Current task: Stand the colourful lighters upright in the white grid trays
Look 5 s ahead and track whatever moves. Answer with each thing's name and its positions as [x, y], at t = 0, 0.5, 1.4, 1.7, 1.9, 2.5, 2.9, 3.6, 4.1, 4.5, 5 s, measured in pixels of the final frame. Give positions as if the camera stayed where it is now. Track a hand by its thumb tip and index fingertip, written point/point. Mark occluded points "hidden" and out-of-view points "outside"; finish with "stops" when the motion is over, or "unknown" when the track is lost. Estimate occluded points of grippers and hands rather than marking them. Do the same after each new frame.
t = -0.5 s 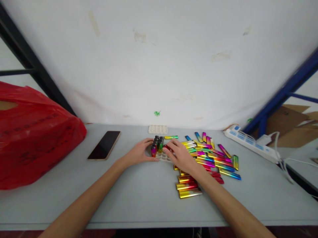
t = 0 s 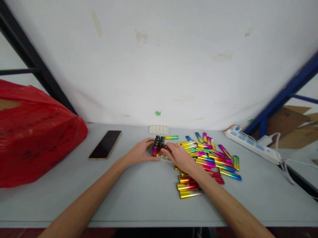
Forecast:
blue and gold lighter: [199, 138] [199, 138] [193, 130] [188, 135] [184, 139] [181, 144] [178, 144] [162, 150] [160, 149] stops
right hand: [162, 150]/[164, 152] [175, 138]/[178, 140] [189, 132]/[187, 131] unknown

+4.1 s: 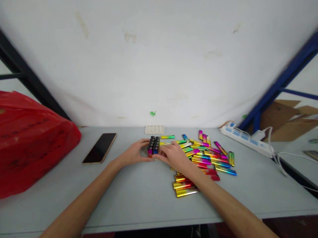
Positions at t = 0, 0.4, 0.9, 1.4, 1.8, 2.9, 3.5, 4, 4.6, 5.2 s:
blue and gold lighter: [185, 138] [185, 138] [186, 132] [177, 137] [178, 140] [168, 143] [162, 142] stops
silver and gold lighter: [164, 143] [164, 143] [164, 143] [164, 143] [164, 143] [164, 143] [164, 143] [168, 145] [169, 144] [173, 135]
right hand: [154, 155]/[161, 156] [185, 135]/[188, 134] [185, 129]/[184, 129] [172, 135]/[175, 143] [172, 138]/[176, 146] [166, 140]/[168, 145] [169, 140]/[168, 139] [170, 145]/[169, 143] [166, 148]/[167, 145] [178, 133]/[177, 132]

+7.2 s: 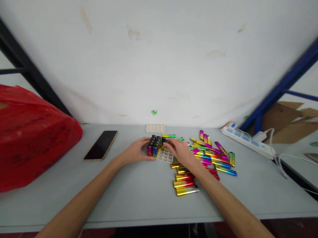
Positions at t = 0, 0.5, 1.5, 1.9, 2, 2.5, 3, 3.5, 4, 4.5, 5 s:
green and gold lighter: [168, 136] [168, 136] [181, 135] [176, 138] [176, 140] [173, 140] [163, 146] stops
silver and gold lighter: hidden hidden hidden hidden hidden hidden hidden hidden [181, 146] [183, 137] [175, 140]
right hand: [164, 144]/[166, 145] [176, 136]/[174, 136] [183, 129]/[181, 130] [169, 136]/[175, 145] [168, 137]/[176, 147] [168, 139]/[170, 145] [164, 146]/[169, 151] [171, 141]/[174, 145] [184, 146]/[183, 146] [184, 131]/[184, 135] [169, 140]/[176, 148]

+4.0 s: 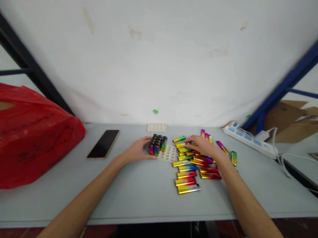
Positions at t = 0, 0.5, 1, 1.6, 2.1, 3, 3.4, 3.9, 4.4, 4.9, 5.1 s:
silver and gold lighter: [182, 145] [184, 136] [177, 139] [174, 142] [172, 141] [163, 149] stops
blue and gold lighter: hidden hidden hidden hidden hidden hidden [182, 143] [183, 137] [180, 133] [179, 143] [177, 143]
right hand: [186, 145]/[184, 145] [185, 130]/[185, 134] [171, 139]/[178, 147] [168, 142]/[177, 151] [169, 141]/[170, 146] [161, 151]/[167, 150] [185, 143]/[184, 142] [185, 139]/[184, 136] [178, 134]/[177, 135] [172, 141]/[177, 148] [170, 141]/[175, 148]

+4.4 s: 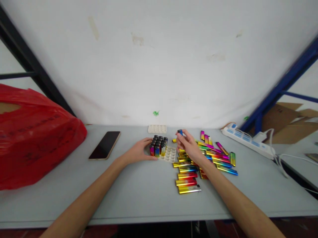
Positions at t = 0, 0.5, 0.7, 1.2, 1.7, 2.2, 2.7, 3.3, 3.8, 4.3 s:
blue and gold lighter: [180, 134] [179, 143] [177, 143] [170, 146] [163, 151] stops
green and gold lighter: [175, 140] [175, 140] [175, 140] [175, 140] [175, 140] [179, 140] [181, 133] [180, 138] [177, 141] [174, 142]
right hand: [178, 135]/[177, 136] [172, 142]/[177, 149] [170, 142]/[175, 149] [167, 146]/[171, 153] [158, 153]/[163, 151] [180, 140]/[177, 136] [180, 135]/[179, 131] [174, 136]/[177, 144] [170, 141]/[174, 148] [171, 140]/[175, 145]

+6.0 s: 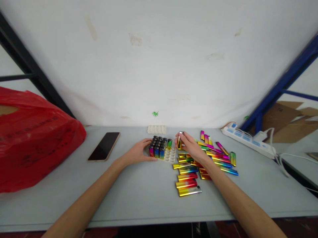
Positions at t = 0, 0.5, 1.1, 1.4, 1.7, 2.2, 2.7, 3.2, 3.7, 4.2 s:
silver and gold lighter: [180, 140] [181, 141] [181, 141] [179, 137] [174, 144] [169, 147] stops
green and gold lighter: hidden hidden hidden hidden hidden hidden [183, 147] [185, 137] [182, 136] [182, 142]
right hand: [180, 135]/[176, 138] [179, 135]/[182, 147] [180, 135]/[183, 146] [180, 133]/[175, 140] [173, 141]/[174, 142] [171, 145]/[174, 147] [186, 148]/[186, 146] [185, 132]/[183, 137] [177, 136]/[178, 141] [176, 140]/[181, 147]

